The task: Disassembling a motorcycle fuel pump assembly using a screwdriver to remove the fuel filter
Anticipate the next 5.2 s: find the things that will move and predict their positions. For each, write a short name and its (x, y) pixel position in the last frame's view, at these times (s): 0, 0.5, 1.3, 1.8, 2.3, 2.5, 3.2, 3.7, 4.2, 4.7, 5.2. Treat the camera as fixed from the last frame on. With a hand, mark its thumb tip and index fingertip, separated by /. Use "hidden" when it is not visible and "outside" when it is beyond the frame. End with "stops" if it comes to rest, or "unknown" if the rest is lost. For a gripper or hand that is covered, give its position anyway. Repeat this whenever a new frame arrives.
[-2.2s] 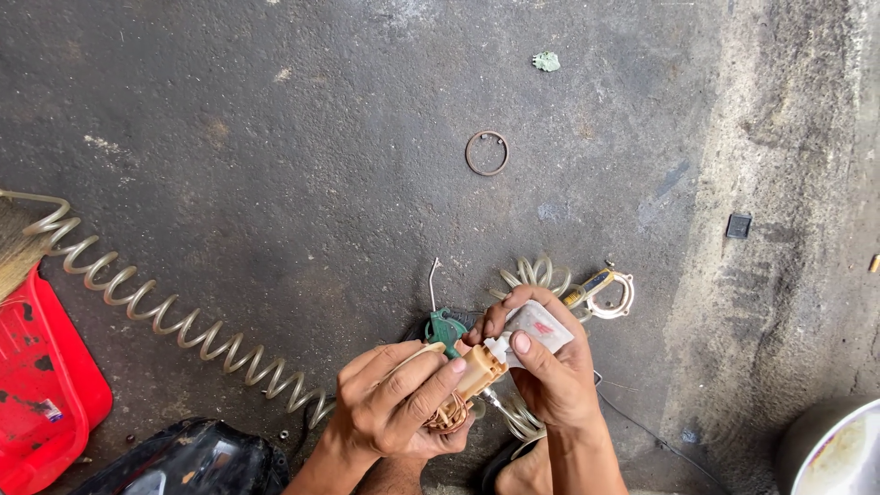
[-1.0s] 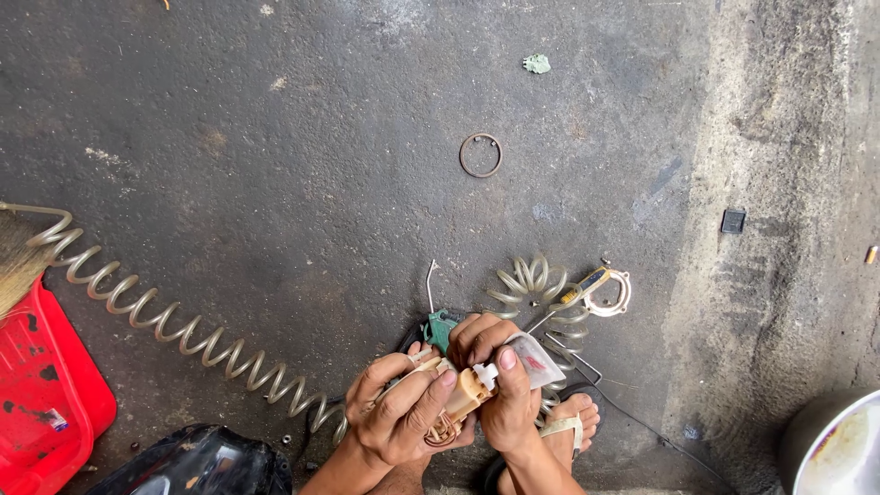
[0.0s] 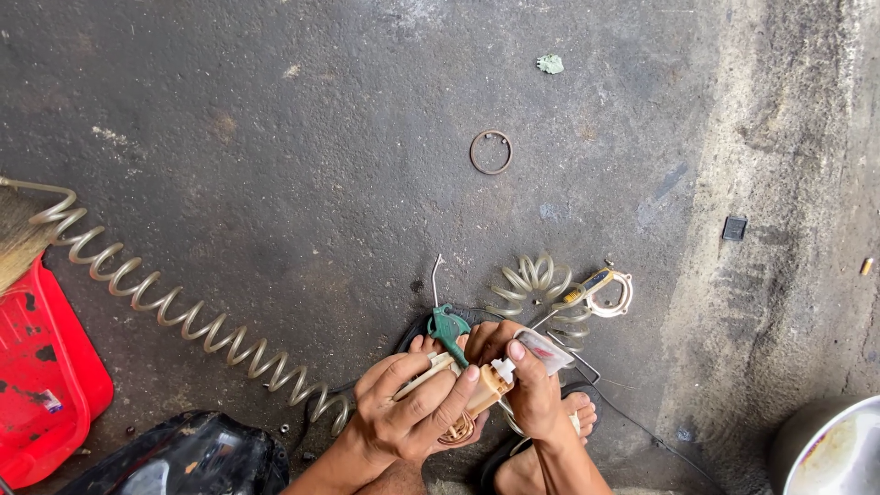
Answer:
beige fuel pump assembly with white filter: (481, 391) (494, 404) (469, 388) (446, 379) (468, 399) (471, 402) (464, 417) (460, 423) (463, 435) (469, 433) (472, 439)
left hand: (477, 396)/(475, 369) (496, 410)/(484, 374) (482, 414)/(462, 360) (447, 422)/(445, 340) (472, 430)/(472, 367) (476, 427)/(473, 377) (472, 438)/(470, 390) (465, 448)/(472, 397) (472, 453)/(474, 408) (478, 449)/(479, 407) (479, 455)/(481, 413)
right hand: (514, 346)/(493, 368) (530, 360)/(503, 379) (517, 363)/(486, 371) (519, 383)/(512, 335) (533, 410)/(516, 370) (537, 414)/(519, 378) (522, 418)/(515, 394) (521, 432)/(516, 411) (523, 439)/(518, 414) (521, 452)/(524, 419) (514, 461)/(531, 432)

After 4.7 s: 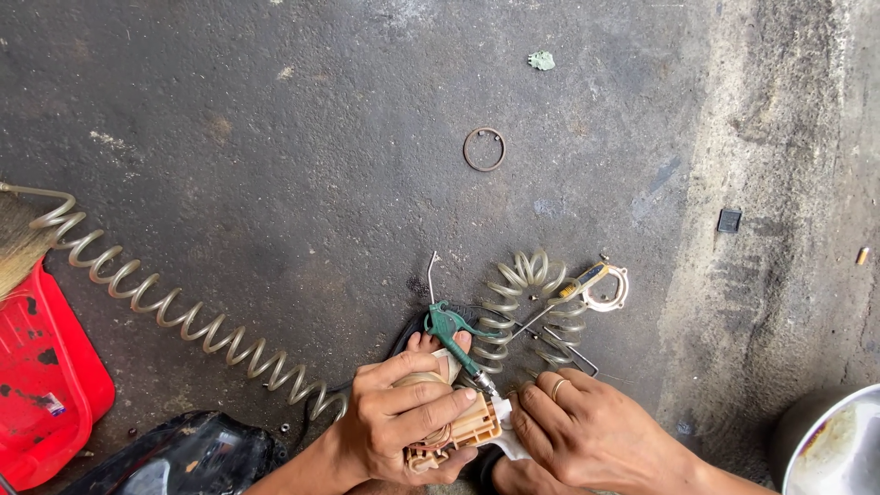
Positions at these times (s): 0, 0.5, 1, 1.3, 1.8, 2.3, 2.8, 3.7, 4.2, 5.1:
beige fuel pump assembly with white filter: (465, 426) (468, 432) (465, 443) (474, 455) (486, 458) (483, 459) (465, 444) (450, 443) (454, 431) (446, 371)
left hand: (473, 442)/(475, 399) (474, 447)/(477, 406) (471, 456)/(475, 422) (476, 439)/(485, 454) (484, 453)/(458, 437) (425, 407)/(452, 435) (443, 436)/(445, 430) (440, 443)/(431, 425) (434, 432)/(446, 430) (450, 404)/(449, 347)
right hand: (517, 448)/(521, 416) (509, 456)/(527, 429) (513, 459)/(516, 424) (543, 428)/(518, 384) (533, 447)/(513, 392) (537, 473)/(503, 452) (528, 452)/(500, 431) (509, 452)/(490, 449) (524, 425)/(522, 441) (536, 408)/(516, 333)

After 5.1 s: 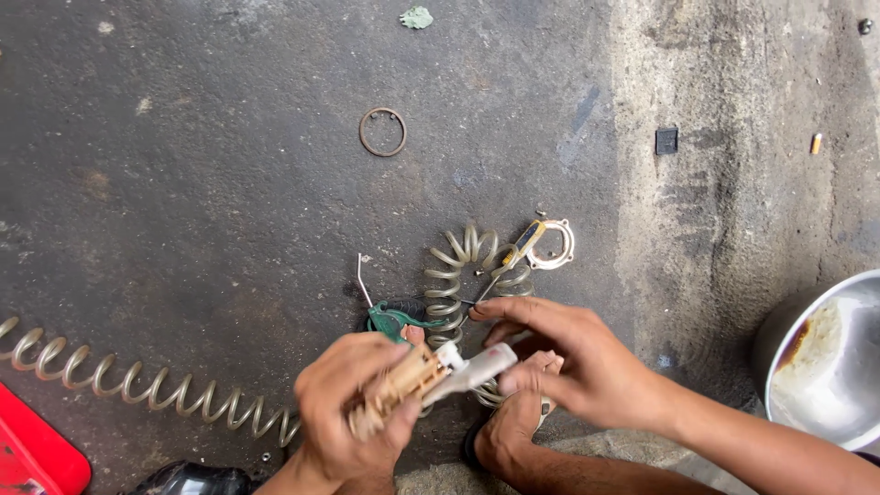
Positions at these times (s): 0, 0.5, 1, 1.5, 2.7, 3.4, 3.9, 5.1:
beige fuel pump assembly with white filter: (411, 378) (418, 343) (421, 349) (421, 343) (466, 418) (450, 375) (449, 366) (444, 366)
left hand: (420, 409)/(410, 354) (411, 332)/(425, 317) (414, 338)/(430, 323) (417, 336)/(428, 318) (475, 428)/(466, 393) (455, 397)/(458, 352) (446, 368)/(461, 337) (439, 359)/(453, 336)
right hand: (499, 393)/(472, 324) (479, 322)/(482, 321) (489, 320)/(478, 321) (487, 313)/(478, 314) (536, 397)/(528, 399) (521, 392)/(511, 374) (512, 377)/(504, 358) (500, 366)/(492, 351)

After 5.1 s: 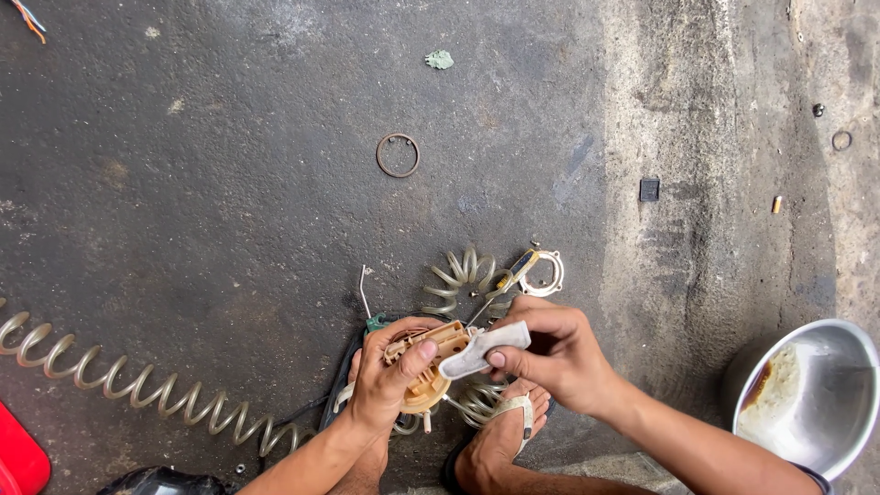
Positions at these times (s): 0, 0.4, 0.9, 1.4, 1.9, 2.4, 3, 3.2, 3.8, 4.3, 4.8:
beige fuel pump assembly with white filter: (436, 360) (432, 362) (393, 344) (359, 294) (355, 297) (350, 296) (348, 304) (349, 306) (355, 307) stops
green air blow gun: (375, 323) (375, 323) (375, 323) (428, 382) (417, 363) (411, 342) (411, 327) (410, 330) (409, 337) (426, 344) (413, 358)
left hand: (431, 353)/(446, 331) (425, 360)/(439, 330) (384, 328)/(404, 308) (342, 280)/(355, 278) (339, 283)/(351, 283) (334, 282)/(343, 284) (329, 284)/(340, 293) (329, 285)/(341, 294) (337, 287)/(348, 296) (340, 290)/(352, 288) (343, 291)/(356, 287)
right hand: (493, 362)/(485, 348) (492, 358)/(480, 344) (457, 349)/(449, 328) (460, 400)/(457, 345) (428, 363)/(443, 346) (421, 338)/(441, 337) (415, 328)/(438, 335) (413, 329)/(437, 335) (417, 335)/(437, 338) (428, 352)/(456, 351) (426, 357)/(453, 356)

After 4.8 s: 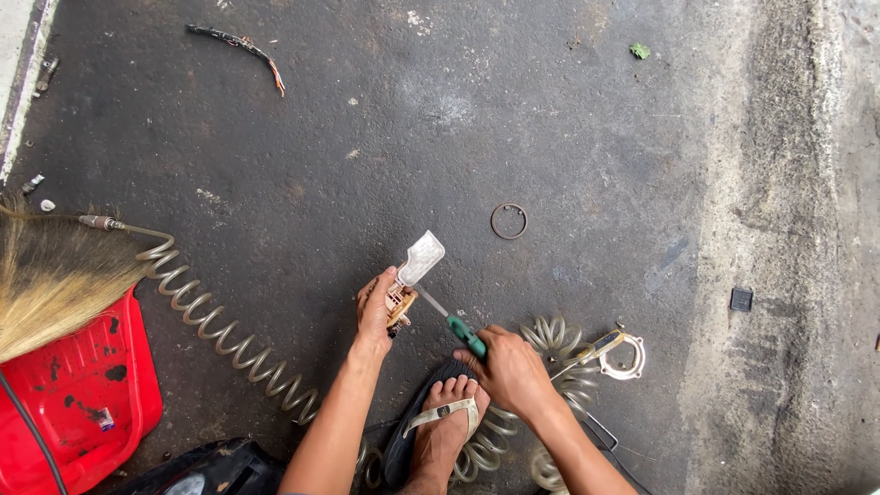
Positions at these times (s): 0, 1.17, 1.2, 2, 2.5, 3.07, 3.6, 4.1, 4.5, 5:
green air blow gun: (465, 334) (472, 315) (475, 313) (489, 311) (483, 321) (492, 328) (497, 323) (486, 336) (486, 326) (488, 345)
right hand: (457, 353)/(482, 360) (469, 336)/(487, 345) (470, 335)/(488, 345) (481, 334)/(501, 347) (485, 335)/(504, 345) (484, 348)/(517, 360) (484, 350)/(514, 369) (484, 349)/(514, 363) (476, 351)/(507, 364) (484, 363)/(509, 372)

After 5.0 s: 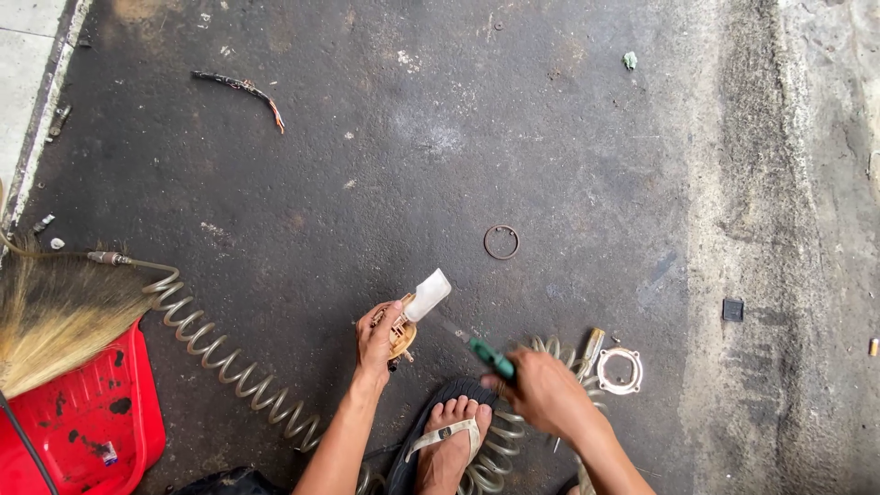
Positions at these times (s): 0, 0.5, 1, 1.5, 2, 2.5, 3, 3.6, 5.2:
beige fuel pump assembly with white filter: (403, 326) (412, 316) (409, 322) (393, 319) (408, 333) (411, 334) (413, 335) (407, 328) (661, 202)
green air blow gun: (491, 359) (518, 358) (513, 372) (504, 371) (505, 369) (505, 349) (506, 349) (507, 365) outside
left hand: (398, 308)/(406, 308) (416, 323)/(403, 301) (415, 326)/(400, 304) (398, 321)/(389, 304) (411, 336)/(404, 321) (413, 340)/(404, 330) (414, 340)/(406, 330) (411, 332)/(402, 317) (732, 216)/(638, 154)
right hand: (488, 377)/(514, 384) (500, 388)/(524, 393) (497, 391)/(519, 395) (491, 389)/(512, 389) (505, 391)/(525, 397) (499, 375)/(527, 389) (504, 373)/(529, 383) (507, 389)/(527, 397) outside

